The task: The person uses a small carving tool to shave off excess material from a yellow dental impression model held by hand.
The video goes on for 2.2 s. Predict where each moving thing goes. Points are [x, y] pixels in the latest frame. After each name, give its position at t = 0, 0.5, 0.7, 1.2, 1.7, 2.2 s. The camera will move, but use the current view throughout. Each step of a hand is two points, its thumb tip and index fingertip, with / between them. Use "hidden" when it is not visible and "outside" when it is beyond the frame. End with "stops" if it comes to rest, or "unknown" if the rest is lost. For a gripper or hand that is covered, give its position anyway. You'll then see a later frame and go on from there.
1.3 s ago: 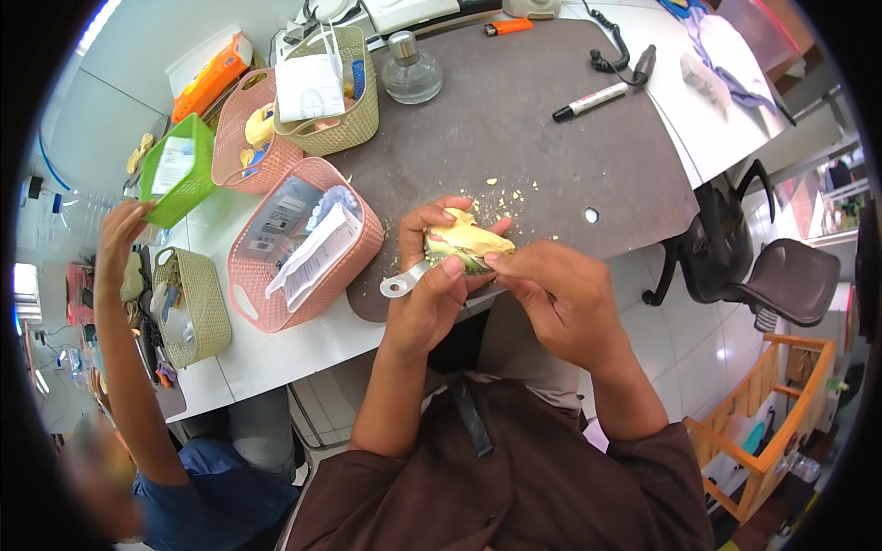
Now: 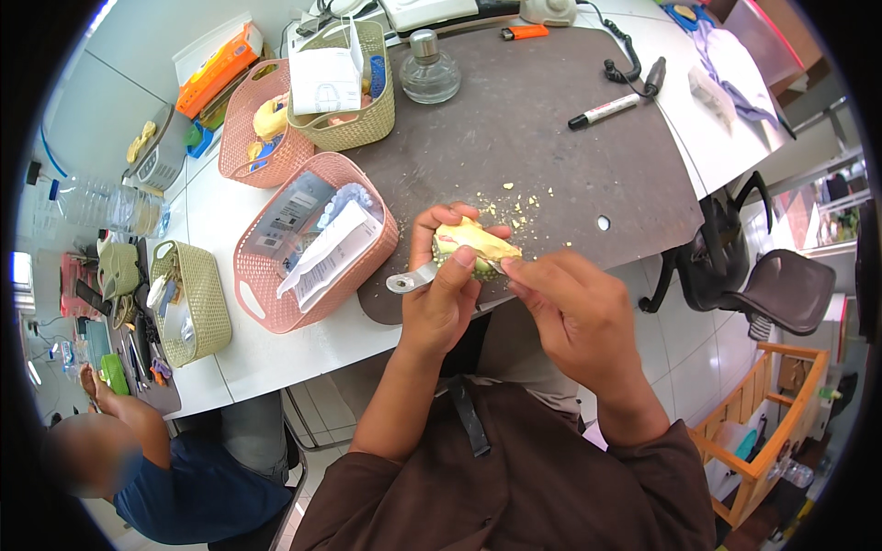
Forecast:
yellow dental model in metal impression tray: [471, 248] [471, 240] [462, 242] [524, 238] [529, 233] [543, 252]
small metal carving tool: [504, 269] [513, 252] [498, 259] [565, 264] [571, 267] hidden
left hand: [464, 250]/[454, 216] [463, 249]/[449, 215] [477, 253]/[439, 208] [548, 258]/[502, 237] [505, 258]/[480, 205] [513, 306]/[501, 197]
right hand: [523, 288]/[510, 267] [516, 274]/[501, 256] [510, 276]/[511, 262] [515, 292]/[516, 208] [559, 278]/[512, 240] [530, 271]/[556, 226]

